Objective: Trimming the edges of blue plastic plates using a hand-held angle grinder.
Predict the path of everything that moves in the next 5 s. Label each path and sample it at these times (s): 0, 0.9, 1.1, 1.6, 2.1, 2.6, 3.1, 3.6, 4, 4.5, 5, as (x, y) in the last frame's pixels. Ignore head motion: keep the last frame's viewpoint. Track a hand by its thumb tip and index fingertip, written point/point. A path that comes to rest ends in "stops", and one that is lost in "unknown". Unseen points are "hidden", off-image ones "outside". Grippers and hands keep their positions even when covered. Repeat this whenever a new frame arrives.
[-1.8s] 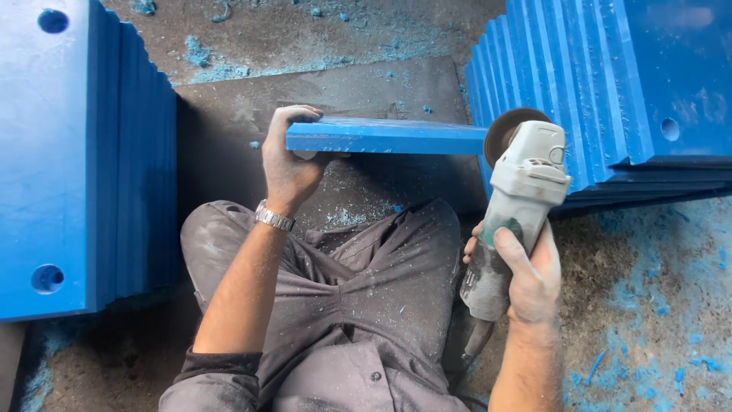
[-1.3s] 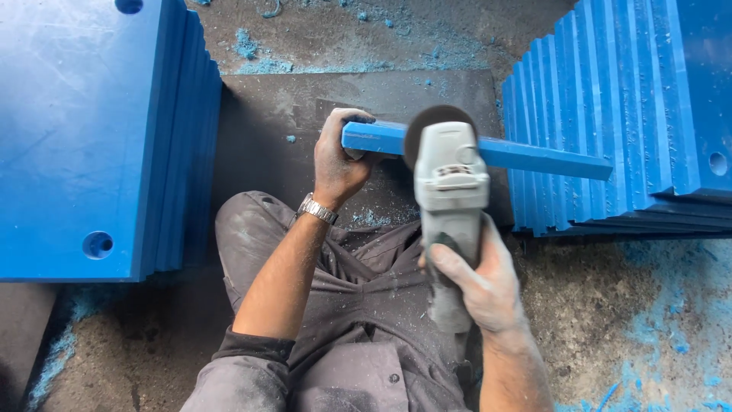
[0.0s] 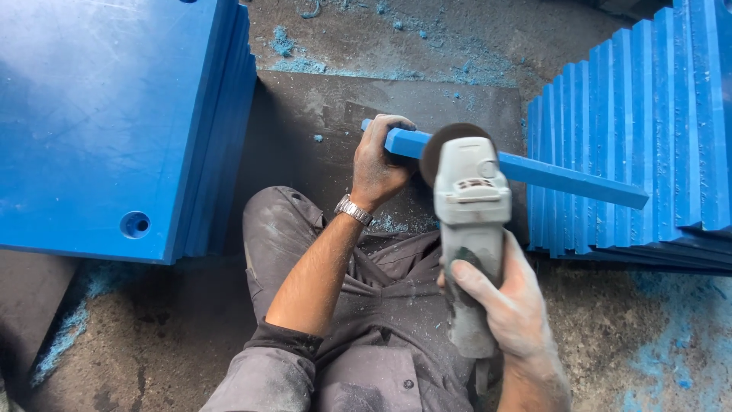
white angle grinder: (471, 231) (625, 296) (682, 303) (664, 311) (648, 377) (631, 361) (616, 350) (533, 309) (419, 275) (434, 283) (566, 299)
blue plastic plate: (509, 167) (495, 168) (499, 169) (507, 174) (538, 129) (441, 152) (479, 165) (465, 180) (478, 196) (478, 196) (473, 199)
left hand: (418, 156)/(407, 125) (431, 164)/(417, 133) (432, 166)/(415, 133) (436, 166)/(420, 139) (530, 80)/(529, 24) (583, 137)/(602, 121) (552, 188)/(568, 157) (369, 165)/(358, 141) (387, 198)/(363, 173) (378, 199)/(366, 174) (389, 201)/(368, 177)
right hand: (451, 267)/(459, 231) (636, 312)/(604, 282) (700, 315)/(650, 294) (670, 329)/(638, 300) (651, 391)/(630, 362) (633, 377)/(607, 349) (613, 366)/(600, 336) (527, 334)/(517, 301) (416, 309)/(416, 272) (428, 308)/(423, 282) (565, 313)/(554, 285)

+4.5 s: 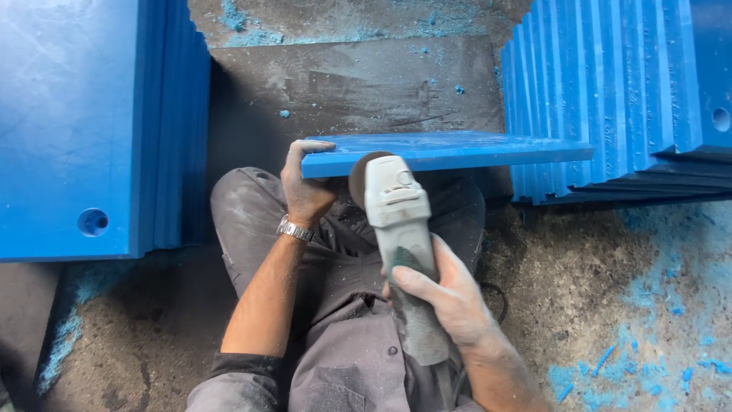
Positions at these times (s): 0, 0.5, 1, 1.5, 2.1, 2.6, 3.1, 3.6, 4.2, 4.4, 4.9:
white angle grinder: (403, 246) (604, 231) (609, 224) outside (687, 295) (705, 277) (693, 261) (380, 260) (721, 253) outside (485, 246)
blue plastic plate: (444, 151) (439, 156) (436, 160) (427, 150) (397, 67) (460, 102) (464, 118) (459, 132) (445, 140) (455, 146) (452, 132)
left hand: (343, 170)/(324, 145) (354, 170)/(326, 148) (354, 170)/(324, 150) (347, 163)/(321, 137) (529, 14)/(538, 6) (564, 105)/(574, 84) (386, 130)/(321, 77) (360, 143)/(348, 120) (378, 162)/(351, 130) (384, 164)/(355, 131) (365, 150)/(337, 122)
right hand: (396, 272)/(393, 247) (539, 257)/(529, 231) (542, 255)/(524, 233) (639, 295)/(615, 273) (599, 305)/(570, 284) (611, 306)/(579, 273) (574, 280)/(545, 245) (379, 286)/(369, 247) (626, 244)/(584, 231) (669, 265)/(634, 243) (461, 255)/(450, 224)

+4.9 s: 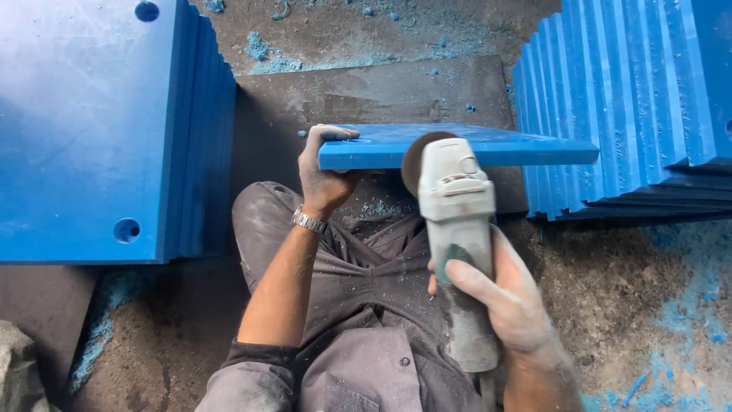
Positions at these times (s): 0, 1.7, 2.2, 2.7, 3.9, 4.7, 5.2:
white angle grinder: (460, 243) (595, 325) (592, 319) (594, 317) (575, 321) stops
blue plastic plate: (455, 145) hidden hidden (362, 83) (338, 196) (40, 220) (35, 169)
right hand: (458, 262)/(451, 233) (559, 342)/(599, 329) (546, 330)/(585, 321) (549, 327)/(588, 318) (465, 259)/(445, 247) (199, 261)/(202, 221) (150, 236)/(184, 219)

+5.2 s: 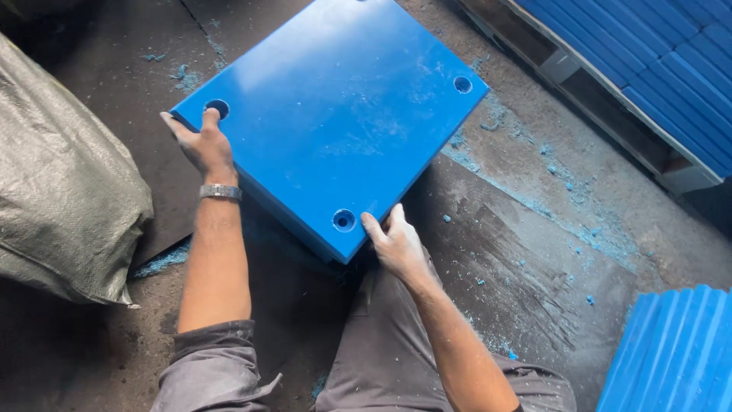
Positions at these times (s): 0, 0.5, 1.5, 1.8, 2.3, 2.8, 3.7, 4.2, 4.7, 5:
blue plastic plate: (332, 118) (317, 90) hidden hidden hidden (417, 139) stops
blue plastic plate: hidden hidden outside outside outside outside (640, 343) (627, 326) (639, 323) (632, 324)
left hand: (213, 113)/(159, 114) (196, 81)/(150, 72) outside outside outside (631, 239)/(657, 270) (622, 293)/(603, 263) (643, 359)/(656, 321) (625, 327)/(642, 304) (653, 359)/(650, 324)
right hand: (364, 217)/(382, 220) (386, 249)/(400, 218) outside outside outside outside outside outside outside outside

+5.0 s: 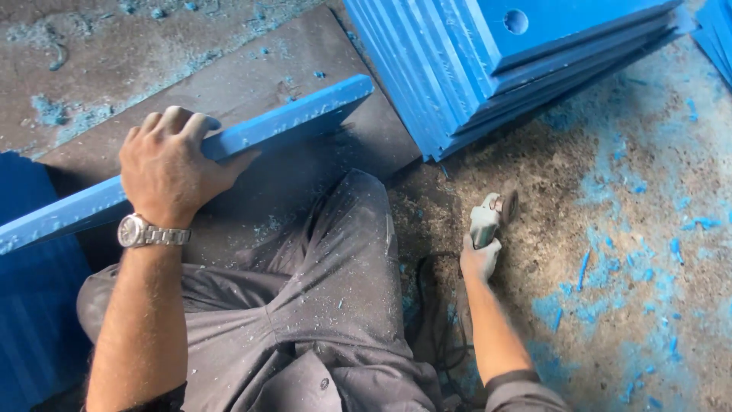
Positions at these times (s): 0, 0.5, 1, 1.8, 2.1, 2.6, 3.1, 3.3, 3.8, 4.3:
white angle grinder: (486, 225) (452, 224) (413, 161) (399, 159) (351, 175) (339, 183) (356, 178) (324, 189) (281, 205) (277, 212)
blue plastic plate: (194, 164) (189, 175) (192, 179) (197, 177) (194, 182) (193, 183) (192, 184) (193, 176) (192, 173) (191, 182)
left hand: (256, 152)/(211, 138) (251, 167)/(216, 141) (254, 169)/(217, 149) (255, 168)/(219, 148) (254, 170)/(219, 147) (254, 170)/(218, 145) (253, 169)/(217, 148) (251, 170)/(213, 141) (195, 199)/(152, 186) (132, 232)/(69, 228)
right hand: (466, 234)/(493, 239) (446, 252)/(440, 230) (409, 182)/(418, 156) (397, 184)/(407, 159) (361, 204)/(371, 173) (350, 213)/(362, 183) (363, 202)/(376, 175) (340, 215)/(351, 184) (301, 223)/(315, 191) (295, 223)/(315, 189)

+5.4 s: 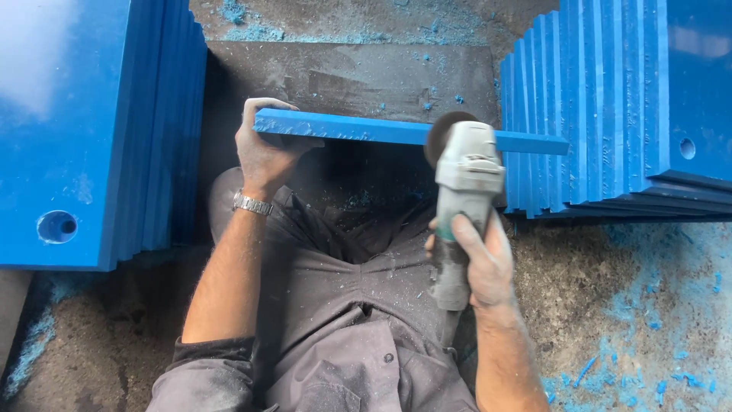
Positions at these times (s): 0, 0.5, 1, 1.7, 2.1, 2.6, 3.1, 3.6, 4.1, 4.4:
white angle grinder: (463, 206) (396, 201) (392, 193) (328, 187) (353, 189) (350, 192) (318, 218) (581, 232) (538, 241) (623, 271)
blue plastic plate: (409, 133) (409, 135) (409, 132) (407, 135) (406, 134) (410, 133) (413, 141) (415, 149) (395, 149) (401, 148)
left hand: (324, 140)/(284, 109) (322, 139)/(283, 108) (314, 135)/(278, 108) (307, 134)/(273, 111) (315, 142)/(275, 112) (314, 139)/(276, 109) (307, 136)/(284, 115) (325, 146)/(296, 121) (308, 141)/(285, 122) (326, 145)/(294, 116)
right hand: (455, 221)/(452, 204) (393, 219)/(396, 196) (384, 209)/(392, 187) (319, 206)/(330, 180) (339, 211)/(353, 189) (333, 211)/(346, 189) (320, 234)/(320, 215) (590, 233)/(571, 223) (539, 258)/(523, 237) (627, 275)/(606, 261)

